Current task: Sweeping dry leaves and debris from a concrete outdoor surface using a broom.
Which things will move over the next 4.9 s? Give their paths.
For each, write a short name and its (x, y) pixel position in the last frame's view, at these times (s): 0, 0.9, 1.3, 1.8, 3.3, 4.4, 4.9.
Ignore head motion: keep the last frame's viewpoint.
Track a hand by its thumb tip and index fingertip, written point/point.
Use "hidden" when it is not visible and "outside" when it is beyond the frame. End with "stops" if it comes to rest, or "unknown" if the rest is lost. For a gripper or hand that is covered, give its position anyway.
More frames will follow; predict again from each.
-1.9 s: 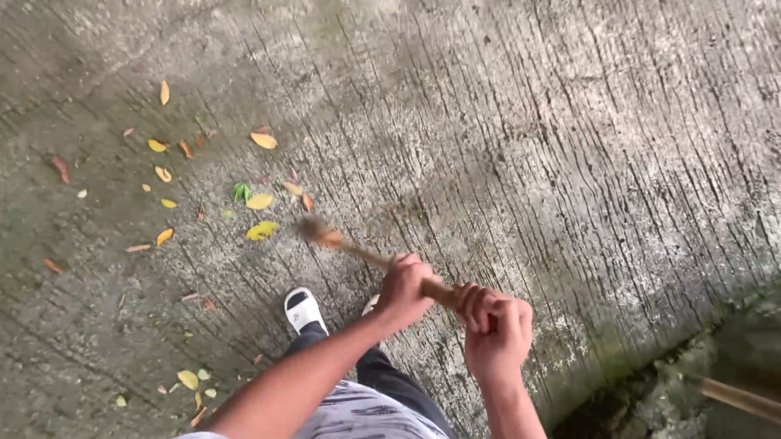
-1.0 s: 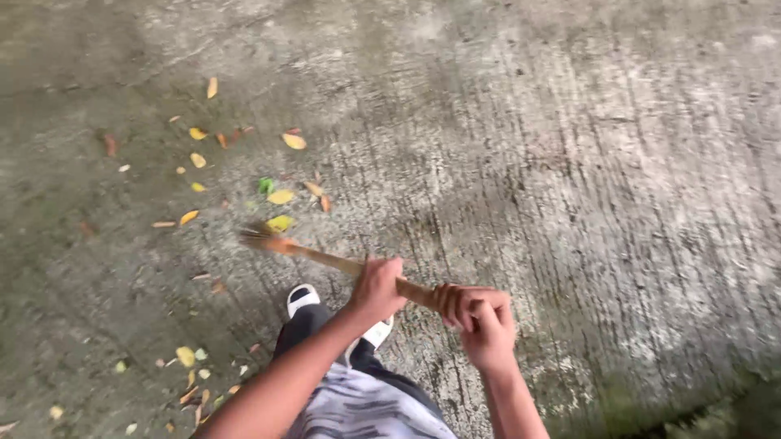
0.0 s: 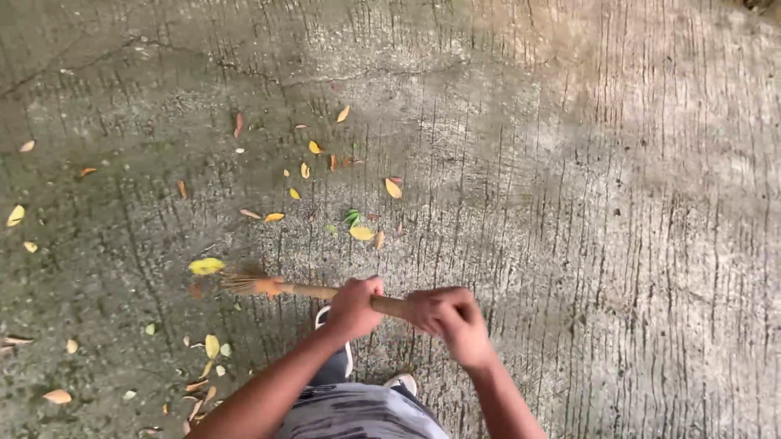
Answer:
wooden-handled broom: (332, 294) (340, 259) (408, 250) (324, 253) (468, 122) (342, 161) (377, 101)
yellow oval leaf: (361, 233) (307, 211) (332, 216) (116, 200) (113, 245) stops
green leaf sprig: (353, 218) (353, 218) (353, 218) (253, 168) (239, 175) stops
left hand: (380, 305)/(378, 300) (395, 271)/(380, 259) (439, 271)/(429, 273) (374, 264)/(369, 263) (485, 161)/(481, 157) (392, 177)/(384, 177) (407, 141)/(401, 136)
right hand: (425, 303)/(438, 328) (388, 296)/(393, 313) (419, 291)/(418, 306) (424, 263)/(429, 295) (531, 121)/(538, 136) (409, 127)/(419, 146) (389, 125)/(395, 137)

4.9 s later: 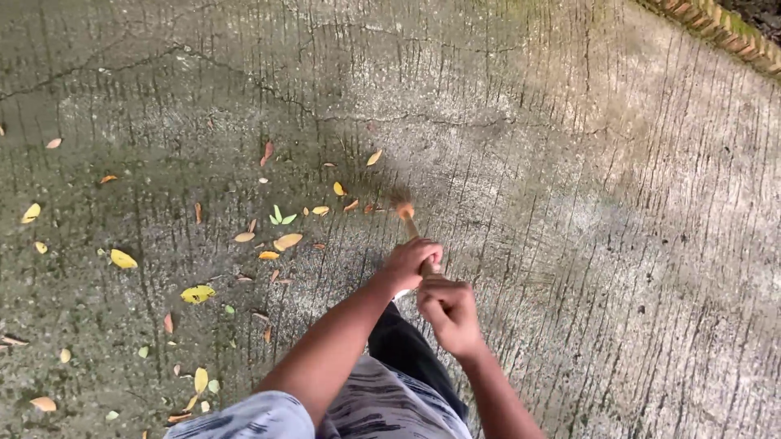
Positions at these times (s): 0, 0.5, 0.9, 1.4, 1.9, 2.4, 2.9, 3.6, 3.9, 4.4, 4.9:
wooden-handled broom: (416, 238) (409, 186) (460, 139) (402, 125) (408, 38) outside (299, 44) outside outside outside outside
left hand: (439, 268)/(434, 262) (443, 210)/(441, 209) (472, 168)/(469, 168) (432, 151)/(431, 149) (434, 80)/(427, 78) (390, 23)/(389, 26) (340, 68)/(331, 68) outside outside outside outside
right hand: (425, 299)/(430, 311) (529, 169)/(536, 197) (487, 158)/(493, 167) (519, 93)/(527, 116) (450, 21)/(459, 34) outside outside outside outside outside outside

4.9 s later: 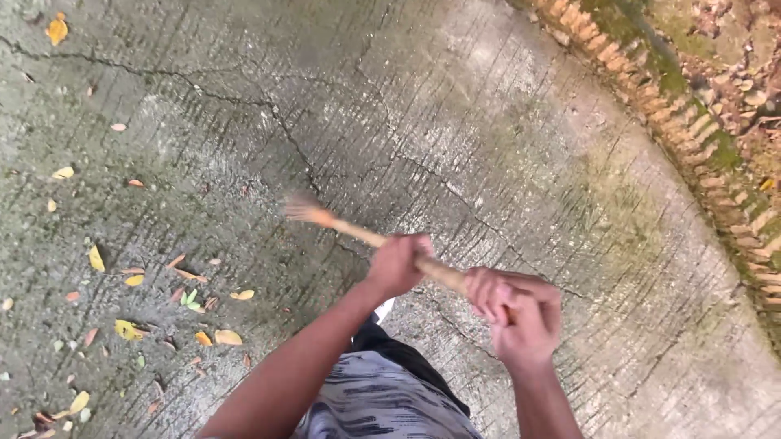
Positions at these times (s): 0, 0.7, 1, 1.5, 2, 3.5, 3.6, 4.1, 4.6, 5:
wooden-handled broom: (383, 244) (275, 244) (140, 200) (185, 136) (155, 49) (31, 105) (17, 95) (90, 73) outside (13, 61)
left hand: (428, 268)/(425, 258) (330, 270)/(325, 251) (233, 205)/(230, 200) (261, 155)/(259, 151) (239, 91)/(232, 85) (132, 125)/(128, 123) (132, 119)/(127, 116) (189, 107)/(187, 98) (99, 76)/(89, 68) (115, 107)/(112, 99)
right hand: (511, 290)/(501, 326) (310, 251)/(326, 275) (200, 171)/(223, 205) (168, 121)/(186, 142) outside (12, 24)/(23, 38) outside outside outside outside

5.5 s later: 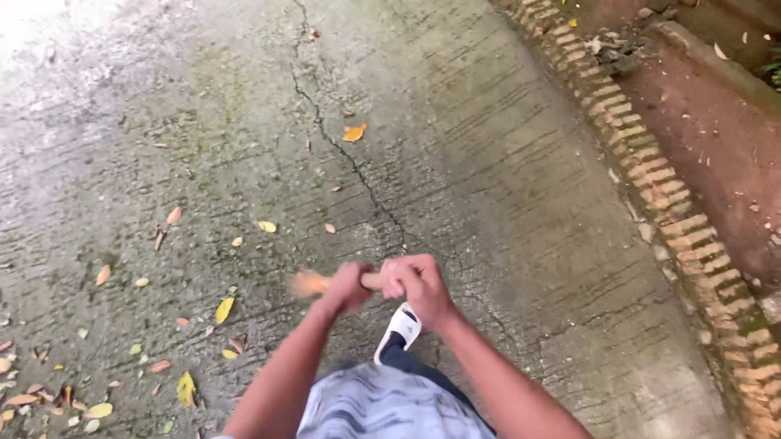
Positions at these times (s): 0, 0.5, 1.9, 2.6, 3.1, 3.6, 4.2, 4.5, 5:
wooden-handled broom: (342, 283) (403, 202) (306, 238) (414, 352) (287, 401) outside outside outside outside
green leaf sprig: (247, 413) (247, 413) (247, 413) (247, 413) (247, 413) (247, 413) (247, 413) (247, 413) (204, 428)
left hand: (374, 290)/(378, 276) (426, 223)/(424, 216) (307, 225)/(303, 225) (391, 325)/(387, 331) (290, 322)/(271, 339) (349, 416)/(339, 430) outside outside (104, 433)/outside
right hand: (389, 269)/(399, 292) (468, 205)/(479, 228) (249, 109)/(279, 100) (355, 299)/(364, 266) (325, 391)/(330, 354) outside outside outside outside

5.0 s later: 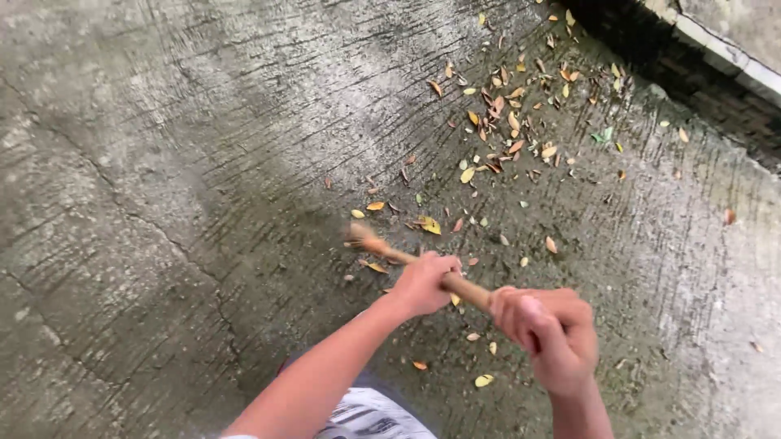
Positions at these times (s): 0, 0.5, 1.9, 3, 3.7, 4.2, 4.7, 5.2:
wooden-handled broom: (422, 266) (460, 322) (463, 300) (421, 215) (373, 113) (480, 90) (290, 79) (412, 70)
green leaf sprig: (390, 258) (443, 299) (506, 248) stops
left hand: (450, 290)/(453, 277) (494, 336)/(494, 328) (481, 319)/(476, 312) (442, 245)/(438, 241) (406, 163)/(397, 156) (496, 147)/(493, 141) (319, 115)/(314, 107) (444, 107)/(435, 110)
right hand: (530, 302)/(536, 344) (528, 386)/(532, 423) (591, 309)/(595, 350) (487, 232)/(500, 254) (454, 87)/(451, 121) (501, 47)/(510, 87) (335, 55)/(351, 84) (422, 42)/(433, 75)

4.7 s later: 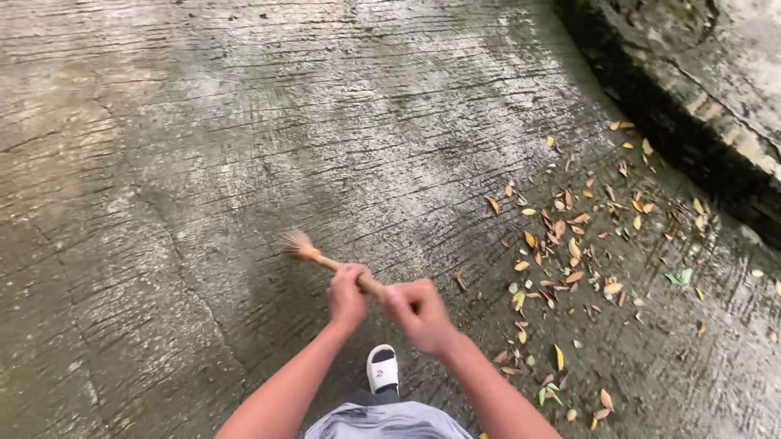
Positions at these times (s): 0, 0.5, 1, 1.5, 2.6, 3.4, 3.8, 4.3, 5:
wooden-handled broom: (344, 271) (464, 281) (406, 275) (535, 288) (589, 200) (634, 190) (590, 172) (646, 117) (694, 111)
left hand: (367, 282)/(364, 274) (494, 305)/(484, 304) (445, 293)/(433, 297) (563, 324)/(545, 318) (591, 237)/(585, 226) (621, 231)/(616, 224) (589, 208)/(580, 200) (646, 172)/(636, 163) (679, 170)/(675, 162)
right hand: (388, 292)/(399, 317) (476, 298)/(483, 329) (478, 294)/(475, 331) (556, 328)/(562, 361) (710, 193)/(712, 230) (772, 184)/(755, 217) (676, 150)/(676, 176) outside/(777, 117) outside

